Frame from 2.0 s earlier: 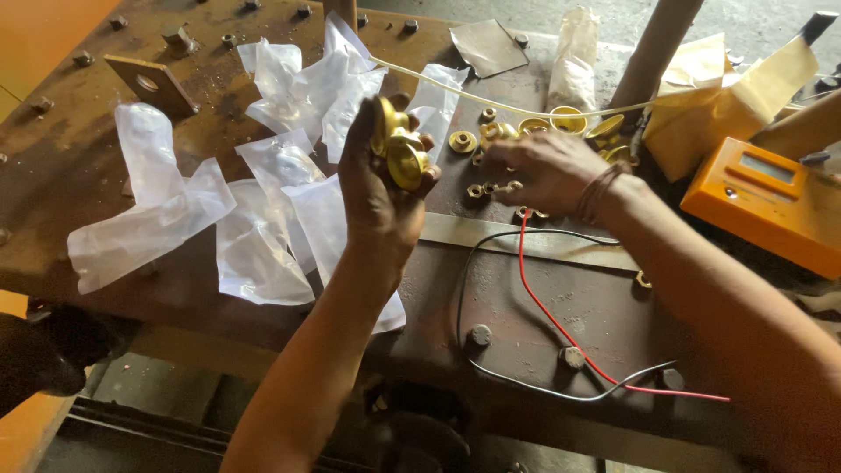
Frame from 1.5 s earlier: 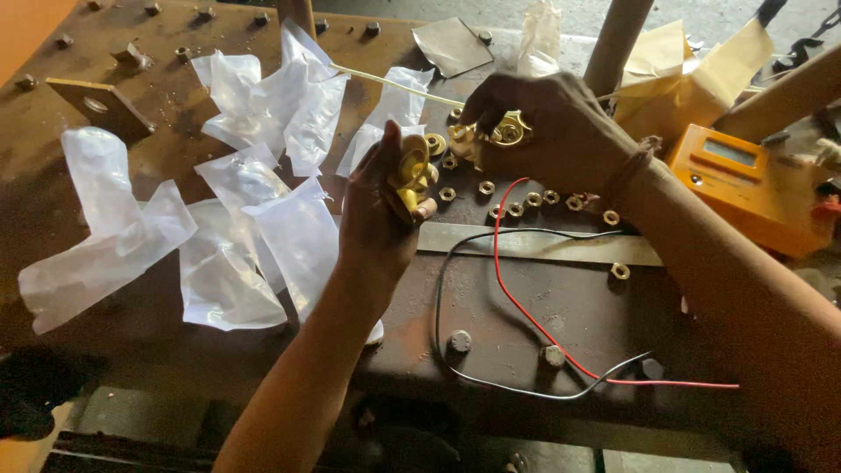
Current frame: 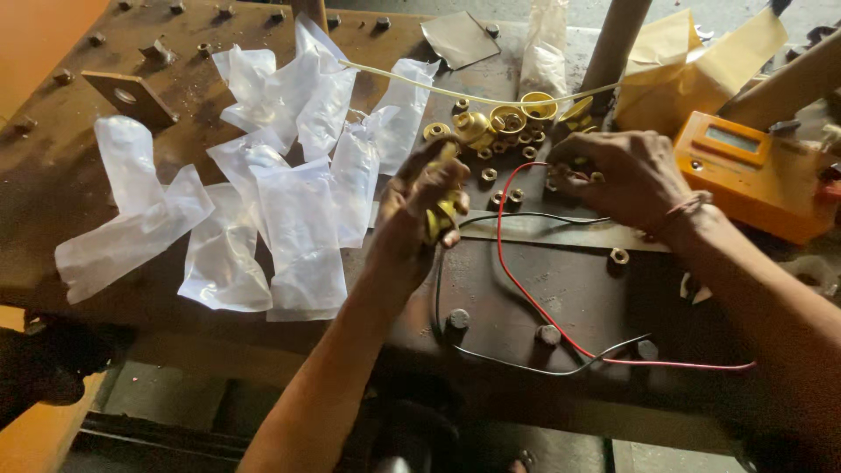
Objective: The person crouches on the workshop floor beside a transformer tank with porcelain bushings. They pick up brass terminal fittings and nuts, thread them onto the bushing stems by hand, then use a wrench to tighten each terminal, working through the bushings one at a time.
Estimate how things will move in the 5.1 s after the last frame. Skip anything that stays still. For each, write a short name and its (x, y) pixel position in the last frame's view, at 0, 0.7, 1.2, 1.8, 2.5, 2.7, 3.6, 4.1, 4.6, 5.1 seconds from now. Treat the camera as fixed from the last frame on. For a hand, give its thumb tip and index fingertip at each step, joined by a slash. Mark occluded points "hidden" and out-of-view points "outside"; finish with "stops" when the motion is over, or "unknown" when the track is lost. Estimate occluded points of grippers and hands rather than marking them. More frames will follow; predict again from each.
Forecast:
brass bushing cap: (442, 217) (471, 240) (476, 245) (463, 255) outside outside outside outside outside outside
brass bushing cap: (444, 158) (482, 183) (477, 183) (458, 205) outside hidden outside outside outside outside
left hand: (441, 167)/(449, 138) (500, 160)/(513, 184) (500, 172)/(510, 187) (479, 196)/(500, 205) outside unknown
right hand: (551, 174)/(554, 157) (534, 181)/(527, 150) (539, 175)/(543, 146) (605, 207)/(624, 188) outside unknown

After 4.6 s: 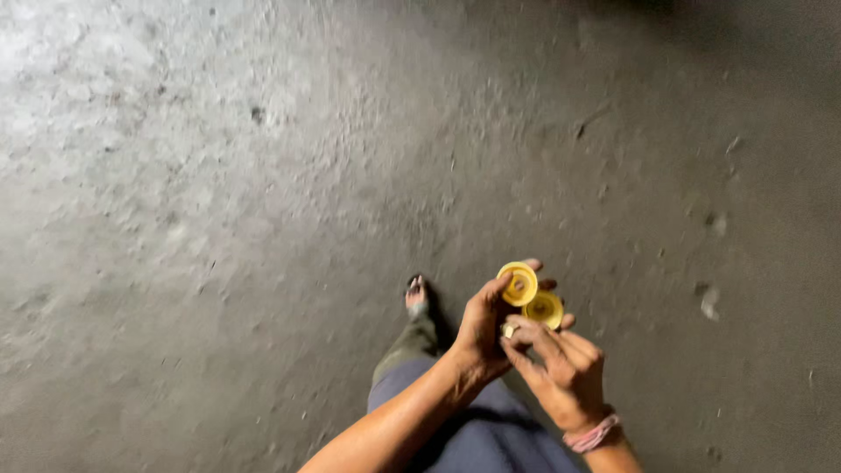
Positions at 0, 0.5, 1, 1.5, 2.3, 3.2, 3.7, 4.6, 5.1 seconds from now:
brass bushing cap: (541, 310) outside outside outside outside outside stops
brass bushing cap: (516, 282) outside outside outside outside outside outside outside outside
left hand: (508, 274)/(536, 267) outside outside outside outside outside outside outside outside
right hand: (509, 338)/(516, 327) (582, 9)/outside outside outside outside outside outside outside outside

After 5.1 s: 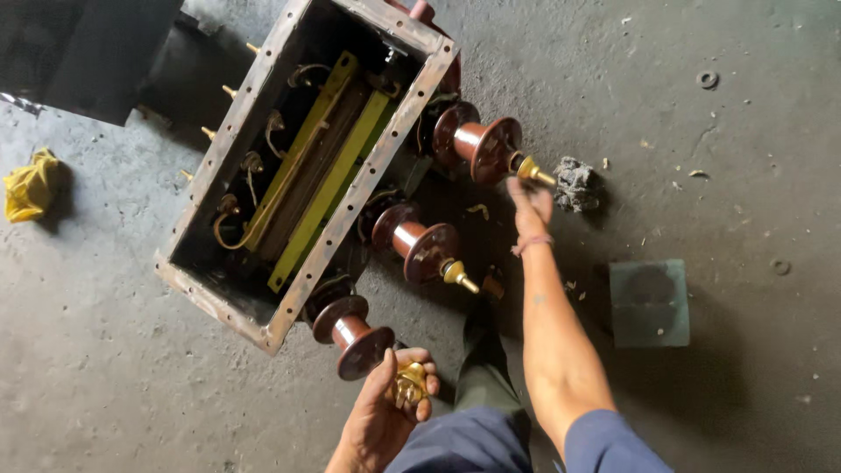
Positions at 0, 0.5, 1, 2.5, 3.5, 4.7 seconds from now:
brass bushing cap: (410, 384) (378, 412) outside (386, 373) stops
brass hex nut: hidden hidden hidden outside (385, 461) (421, 389)
left hand: (384, 348)/(423, 351) (335, 409)/(388, 394) outside/(389, 471) (300, 429)/(385, 434) (369, 459)/(384, 469) (319, 444)/(334, 449)
right hand: (513, 172)/(531, 171) (379, 449)/(379, 400) outside outside outside/(386, 462) (408, 382)/(420, 379)

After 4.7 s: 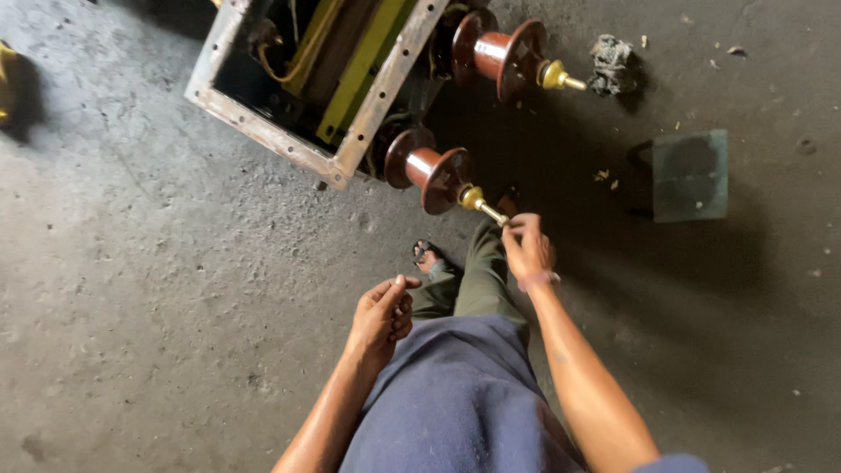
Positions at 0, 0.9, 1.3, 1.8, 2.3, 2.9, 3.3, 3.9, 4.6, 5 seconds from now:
brass hex nut: (505, 221) (497, 215) (496, 215) (491, 209) stops
brass hex nut: hidden hidden (403, 311) (405, 306) (407, 300) hidden hidden (429, 258) (494, 235) (527, 185)
left hand: (399, 281)/(413, 287) (396, 284)/(410, 291) (384, 281)/(407, 293) (410, 283)/(424, 277) (405, 279)/(421, 273) (425, 261)/(437, 255) (431, 258)/(443, 248) (430, 254)/(445, 238) (491, 235)/(517, 205) (523, 195)/(531, 181)
right hand: (495, 209)/(500, 215) (490, 203)/(525, 178) (482, 203)/(516, 174) (485, 206)/(517, 174) (494, 194)/(519, 172) (508, 190)/(530, 169) (506, 185)/(529, 159) (518, 171)/(536, 162) (500, 256)/(499, 229) (528, 198)/(534, 178)

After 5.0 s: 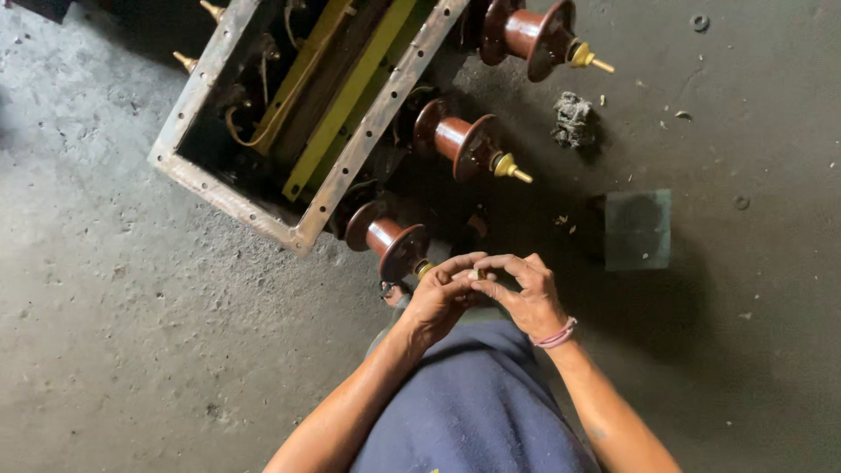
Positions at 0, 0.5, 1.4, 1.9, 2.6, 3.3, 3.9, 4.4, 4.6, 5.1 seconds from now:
brass hex nut: (474, 275) (534, 178) (526, 184) (525, 179) (517, 171) stops
brass hex nut: hidden hidden (451, 256) (456, 245) (493, 215) (495, 253) (609, 236) outside outside (622, 60)
left hand: (474, 276)/(484, 258) (421, 256)/(430, 253) (425, 257)/(435, 255) (431, 250)/(440, 247) (454, 238)/(469, 236) (465, 267)/(471, 246) (535, 245)/(533, 202) (521, 178)/(527, 173) (501, 177)/(507, 173) (514, 152)/(521, 151)
right hand: (477, 282)/(483, 264) (520, 173)/(533, 164) (517, 212)/(523, 178) (513, 184)/(539, 155) (513, 165)/(542, 146) (519, 151)/(540, 138) (542, 258)/(542, 230) (606, 107)/(619, 95) (592, 96)/(605, 82) (585, 107)/(576, 125)

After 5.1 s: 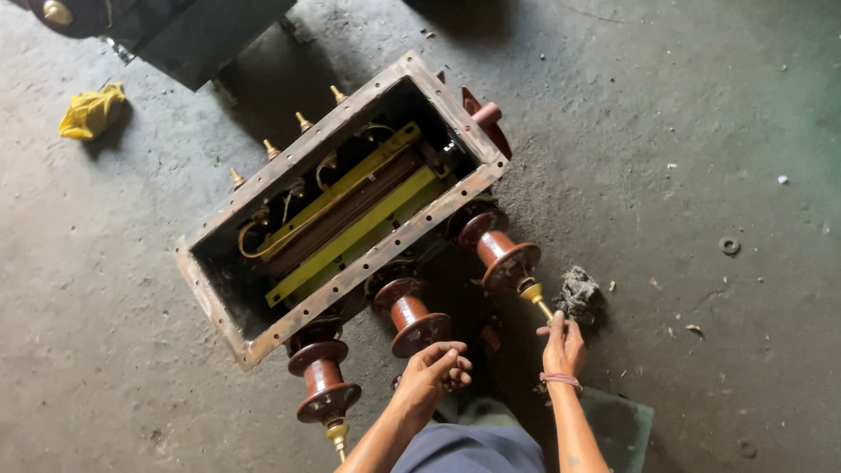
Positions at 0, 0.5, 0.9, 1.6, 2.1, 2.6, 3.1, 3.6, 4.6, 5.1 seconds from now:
brass hex nut: (553, 319) (552, 322) (559, 319) (554, 319) (551, 319) (545, 309) (543, 304) (543, 304) hidden hidden
left hand: (452, 350)/(463, 348) (445, 353)/(456, 349) (451, 358)/(461, 354) (539, 325)/(556, 302) (532, 304)/(542, 290) (534, 307)/(545, 293) (540, 303)/(544, 298) (523, 308)/(533, 284) outside (178, 444)/(185, 438)
right hand: (558, 313)/(548, 322) (541, 341)/(561, 315) (522, 363)/(539, 334) (532, 348)/(555, 313) (538, 346)/(562, 326) (553, 323)/(568, 296) (567, 302)/(592, 285) (592, 278)/(598, 284) (422, 382)/(446, 375) (404, 334)/(429, 332)

